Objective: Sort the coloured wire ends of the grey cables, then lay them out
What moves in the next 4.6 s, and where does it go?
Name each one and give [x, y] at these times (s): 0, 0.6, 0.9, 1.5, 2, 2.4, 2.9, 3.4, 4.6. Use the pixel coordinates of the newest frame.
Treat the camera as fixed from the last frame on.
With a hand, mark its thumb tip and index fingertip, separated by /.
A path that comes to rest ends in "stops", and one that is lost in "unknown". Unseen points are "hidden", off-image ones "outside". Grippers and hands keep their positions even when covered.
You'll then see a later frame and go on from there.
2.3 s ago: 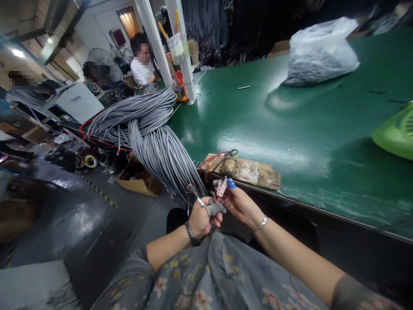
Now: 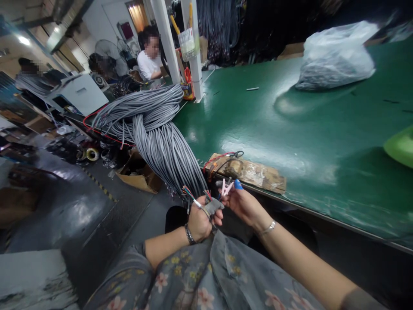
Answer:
grey cable with coloured wire ends: [208, 211] [210, 209] [208, 211] [209, 209] [208, 210] [206, 212] [218, 217] [228, 214] [218, 218]
left hand: [219, 200]/[217, 205] [224, 200]/[220, 207] [220, 202]/[218, 209] [219, 198]/[218, 206] [220, 201]/[218, 208] [216, 202]/[214, 208] [228, 211]/[236, 212] [228, 198]/[247, 207] [232, 220]/[225, 219]
right hand: [231, 180]/[222, 189] [229, 176]/[221, 184] [235, 180]/[220, 187] [231, 183]/[223, 185] [229, 180]/[223, 186] [229, 187]/[226, 195] [238, 199]/[234, 199] [251, 202]/[247, 201] [222, 210]/[223, 210]

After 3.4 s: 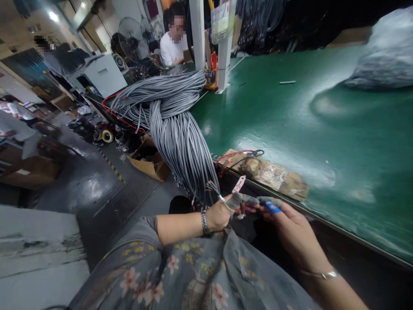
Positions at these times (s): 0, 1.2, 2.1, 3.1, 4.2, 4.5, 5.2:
grey cable with coloured wire ends: [235, 209] [224, 212] [221, 207] [222, 206] [224, 206] [222, 203] [225, 203]
left hand: [239, 194]/[257, 206] [239, 216]/[230, 214] [226, 199]/[219, 205] [225, 201]/[217, 208] [227, 202]/[218, 206] [223, 202]/[216, 202] [225, 200]/[220, 201]
right hand: [262, 202]/[258, 201] [230, 204]/[230, 205] [228, 204]/[232, 207] [243, 193]/[243, 200] [243, 182]/[230, 189] [247, 179]/[236, 190] [244, 177]/[233, 183]

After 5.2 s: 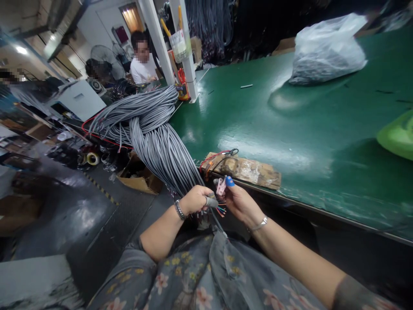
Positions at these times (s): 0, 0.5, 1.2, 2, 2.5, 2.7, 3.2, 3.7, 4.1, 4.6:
left hand: [215, 204]/[210, 206] [216, 202]/[211, 203] [214, 207]/[209, 214] [220, 204]/[214, 211] [217, 201]/[213, 207] [216, 200]/[213, 207] [221, 201]/[216, 208] [221, 203]/[215, 210] [218, 203]/[213, 210] [218, 199]/[214, 207]

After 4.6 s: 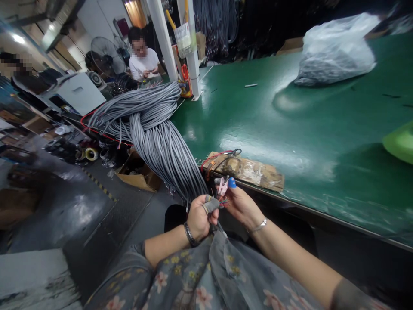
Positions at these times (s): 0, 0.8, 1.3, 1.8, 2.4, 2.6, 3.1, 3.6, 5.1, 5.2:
grey cable with coloured wire ends: [216, 205] [216, 205] [216, 204] [216, 209] [219, 207] [218, 211] [217, 219] [217, 212] [213, 215] [213, 214]
left hand: [219, 199]/[215, 207] [218, 199]/[213, 206] [217, 198]/[213, 207] [218, 204]/[213, 211] [223, 203]/[217, 209] [223, 206]/[215, 214] [234, 225]/[226, 231] [230, 211]/[226, 226] [226, 215]/[222, 223] [226, 214]/[222, 223]
right hand: [228, 179]/[218, 184] [231, 180]/[218, 184] [226, 178]/[218, 183] [227, 178]/[219, 183] [229, 176]/[218, 183] [236, 182]/[220, 193] [217, 211]/[224, 216] [223, 205]/[223, 208] [213, 206]/[218, 208] [213, 206]/[219, 208]

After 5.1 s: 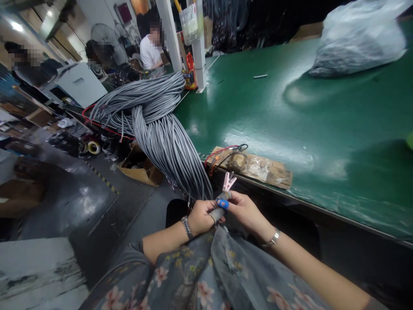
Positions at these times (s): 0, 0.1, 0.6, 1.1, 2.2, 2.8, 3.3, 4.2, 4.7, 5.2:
grey cable with coloured wire ends: [216, 210] [215, 210] [213, 205] [213, 199] [217, 203] [218, 199] [218, 201] [216, 203] [216, 196] [216, 197]
left hand: [229, 211]/[224, 219] [229, 210]/[224, 219] [219, 200]/[219, 208] [218, 198]/[217, 205] [224, 203]/[223, 211] [224, 197]/[223, 204] [224, 201]/[224, 208] [225, 202]/[219, 211] [220, 194]/[219, 199] [222, 194]/[221, 200]
right hand: [217, 202]/[221, 204] [216, 202]/[222, 203] [219, 195]/[222, 201] [236, 180]/[225, 188] [237, 175]/[221, 182] [233, 178]/[222, 185] [232, 177]/[221, 181] [221, 198]/[223, 198] [235, 178]/[223, 185] [232, 173]/[225, 184]

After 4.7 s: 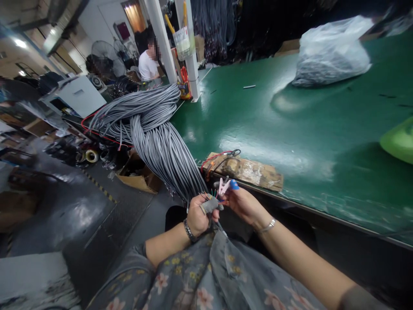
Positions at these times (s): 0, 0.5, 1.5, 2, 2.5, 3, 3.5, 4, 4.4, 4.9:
grey cable with coloured wire ends: [213, 201] [213, 202] [212, 204] [212, 201] [214, 201] [214, 203] [215, 202] [215, 206] [216, 215] [216, 211]
left hand: [217, 199]/[216, 204] [219, 199]/[218, 205] [214, 202]/[214, 210] [215, 198]/[215, 205] [217, 199]/[215, 206] [219, 201]/[217, 207] [222, 199]/[219, 206] [222, 206]/[219, 214] [233, 220]/[226, 228] [230, 210]/[225, 223]
right hand: [230, 182]/[220, 190] [228, 178]/[222, 189] [219, 205]/[223, 207] [227, 180]/[222, 190] [229, 179]/[220, 188] [228, 180]/[220, 187] [226, 178]/[219, 183] [226, 196]/[225, 205] [217, 208]/[223, 212] [221, 206]/[222, 208]

